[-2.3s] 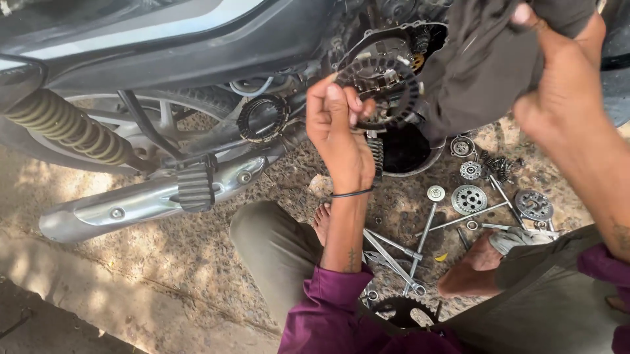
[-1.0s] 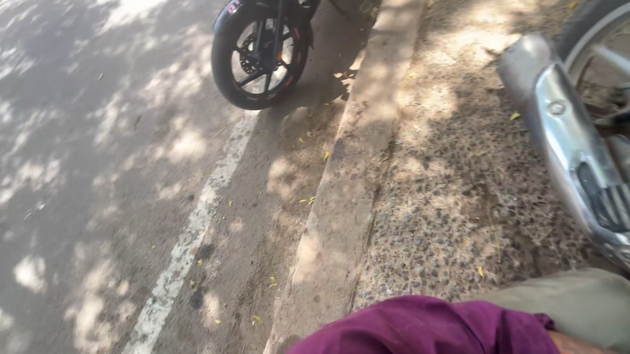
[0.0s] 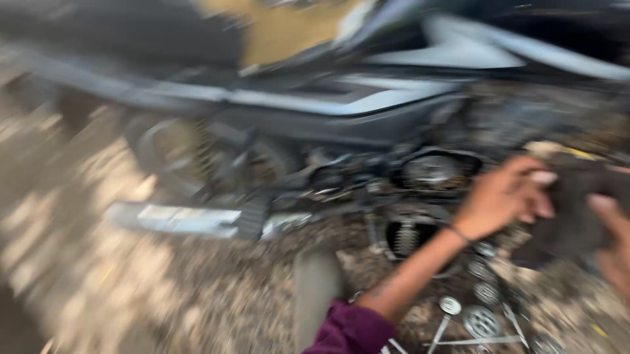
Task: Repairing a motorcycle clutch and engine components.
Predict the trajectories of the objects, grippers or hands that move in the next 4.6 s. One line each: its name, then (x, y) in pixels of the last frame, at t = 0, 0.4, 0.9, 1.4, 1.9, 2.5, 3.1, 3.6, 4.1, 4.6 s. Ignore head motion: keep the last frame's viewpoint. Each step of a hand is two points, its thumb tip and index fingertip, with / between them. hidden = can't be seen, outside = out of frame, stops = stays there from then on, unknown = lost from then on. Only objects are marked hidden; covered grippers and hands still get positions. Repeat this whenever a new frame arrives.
black ring-shaped clutch plate: hidden hidden (457, 208) (457, 216) (493, 223) (506, 220) (393, 213) (362, 191) (358, 193) (364, 185)
dark brown rag: (571, 211) (611, 246) (603, 213) (533, 239) (525, 239) (531, 238) (563, 215) (550, 225) (554, 222) (526, 219)
left hand: (544, 193)/(553, 178) (573, 218)/(572, 219) (435, 181)/(439, 178) (443, 218)/(435, 213) (471, 191)/(483, 194) (480, 194)/(485, 192) (390, 204)/(395, 201) (360, 204)/(360, 191) (375, 208)/(372, 191) (498, 221)/(480, 193)
right hand: (603, 187)/(620, 171) (621, 239)/(625, 203) outside/(625, 172) (520, 233)/(509, 199) (515, 220)/(502, 203) (528, 217)/(519, 202) (585, 189)/(581, 178) (571, 189)/(545, 199) (577, 187)/(552, 185) (560, 196)/(526, 190)

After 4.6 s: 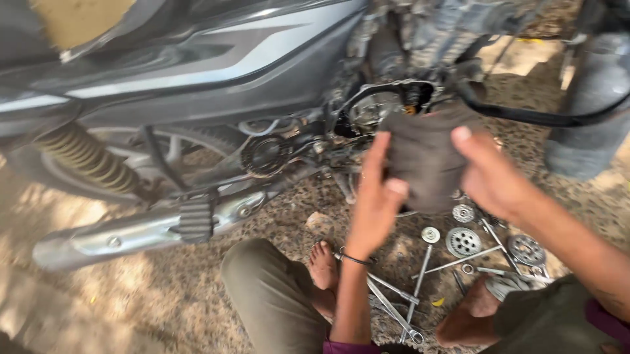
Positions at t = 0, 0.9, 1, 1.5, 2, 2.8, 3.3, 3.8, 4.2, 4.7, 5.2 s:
dark brown rag: (428, 159) (469, 197) (453, 212) (493, 203) (423, 222) (455, 219) (469, 221) (422, 253) (417, 237) stops
silver splined clutch hub: (463, 243) (463, 243) (463, 243) (463, 243) (463, 243) (463, 243) (463, 243) (463, 243) (463, 243) (477, 205) (477, 188)
left hand: (394, 173)/(381, 135) (399, 184)/(401, 183) (409, 188)/(419, 196) (484, 210)/(481, 175) (411, 171)/(432, 179) (459, 193)/(410, 151) (477, 200)/(450, 156) (430, 252)/(426, 236) (441, 220)/(446, 212) (452, 228)/(467, 225) (447, 219)/(445, 193)
right hand: (461, 127)/(435, 118) (490, 186)/(487, 171) (500, 182)/(477, 181) (511, 179)/(511, 155) (439, 223)/(434, 214) (442, 243)/(427, 194) (452, 231)/(457, 184) (481, 191)/(472, 182) (492, 184)/(483, 171) (491, 169)/(484, 153) (485, 206)/(476, 204)

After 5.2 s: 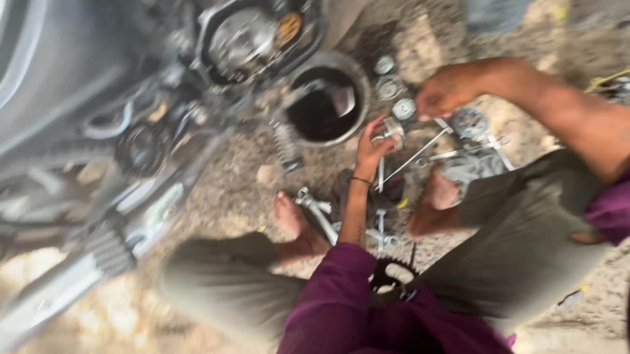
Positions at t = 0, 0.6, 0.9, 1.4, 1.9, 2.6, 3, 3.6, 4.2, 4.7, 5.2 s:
dark brown rag: (364, 197) (362, 192) (367, 193) (380, 144) (399, 152) (399, 175) (383, 181) (349, 206) (384, 226) (363, 200) (343, 212)
silver splined clutch hub: (392, 133) (339, 146) (343, 145) (357, 138) (384, 158) (385, 165) (367, 185) (317, 232) (309, 217) (308, 207) (270, 221)
left hand: (399, 141)/(387, 115) (321, 140)/(339, 130) (327, 134)/(341, 125) (336, 121)/(353, 115) (379, 123)/(394, 125) (379, 117)/(402, 117) (358, 128)/(386, 115) (325, 166)/(349, 133) (287, 156)/(322, 143) (302, 145)/(339, 134) (265, 180)/(285, 142)
right hand: (432, 116)/(423, 114) (356, 200)/(352, 183) (371, 192)/(373, 188) (381, 142)/(388, 133) (393, 134)/(394, 124) (398, 127)/(408, 124) (379, 143)/(390, 143) (355, 155)/(366, 158) (450, 160)/(449, 155) (372, 149)/(380, 147) (327, 211)/(339, 183)

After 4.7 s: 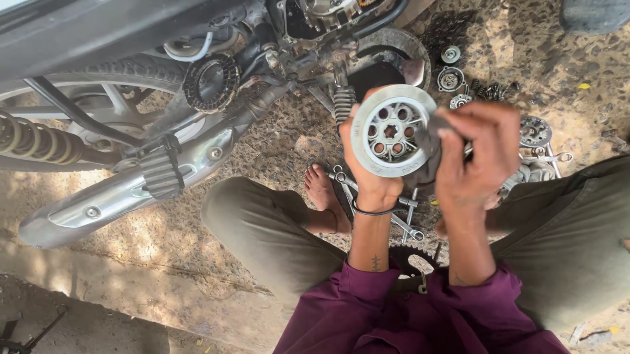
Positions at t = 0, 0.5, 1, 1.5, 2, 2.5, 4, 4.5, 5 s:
dark brown rag: (431, 152) (402, 167) (438, 165) (407, 175) (408, 195) (426, 136) (415, 194) (434, 141) (408, 187)
silver splined clutch hub: (393, 131) (364, 131) (389, 143) (389, 143) (379, 142) (397, 137) stops
left hand: (363, 106)/(403, 100) (320, 131)/(348, 97) (341, 120)/(387, 105) (379, 122)/(404, 120) (372, 124)/(392, 119) (386, 118)/(403, 113) (380, 141)/(407, 107) (363, 116)/(408, 104) (371, 141)/(406, 117)
right hand: (436, 118)/(446, 116) (378, 169)/(398, 143) (459, 136)/(468, 131) (401, 150)/(408, 137) (403, 161)/(404, 155) (403, 149)/(408, 138) (427, 156)/(417, 155) (412, 152)/(422, 133) (396, 160)/(403, 149)

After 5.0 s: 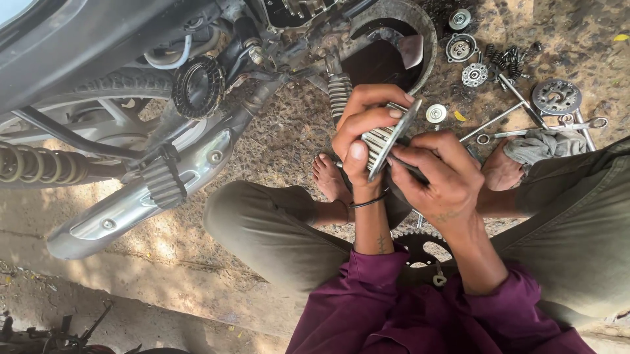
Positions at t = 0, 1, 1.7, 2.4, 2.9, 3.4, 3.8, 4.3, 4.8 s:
dark brown rag: (406, 187) (432, 135) (406, 188) (429, 165) (435, 142) (409, 136) (409, 165) (427, 160) (446, 143)
silver splined clutch hub: (390, 138) (390, 128) (394, 134) (399, 114) (395, 122) (391, 126) (393, 124) (423, 127) (406, 125)
left hand: (357, 146)/(395, 114) (349, 121)/(379, 113) (368, 136)/(393, 127) (349, 98)/(382, 100) (368, 100)/(401, 95) (358, 121)/(384, 116) (361, 132)/(385, 124) (394, 115)/(428, 101) (383, 100)/(418, 96)
right hand: (392, 159)/(397, 147) (419, 144)/(425, 130) (395, 156)/(399, 152) (456, 125)/(447, 121) (442, 146)/(450, 127) (390, 155)/(390, 139) (401, 155)/(395, 142) (439, 136)/(436, 121) (443, 140)/(447, 123)

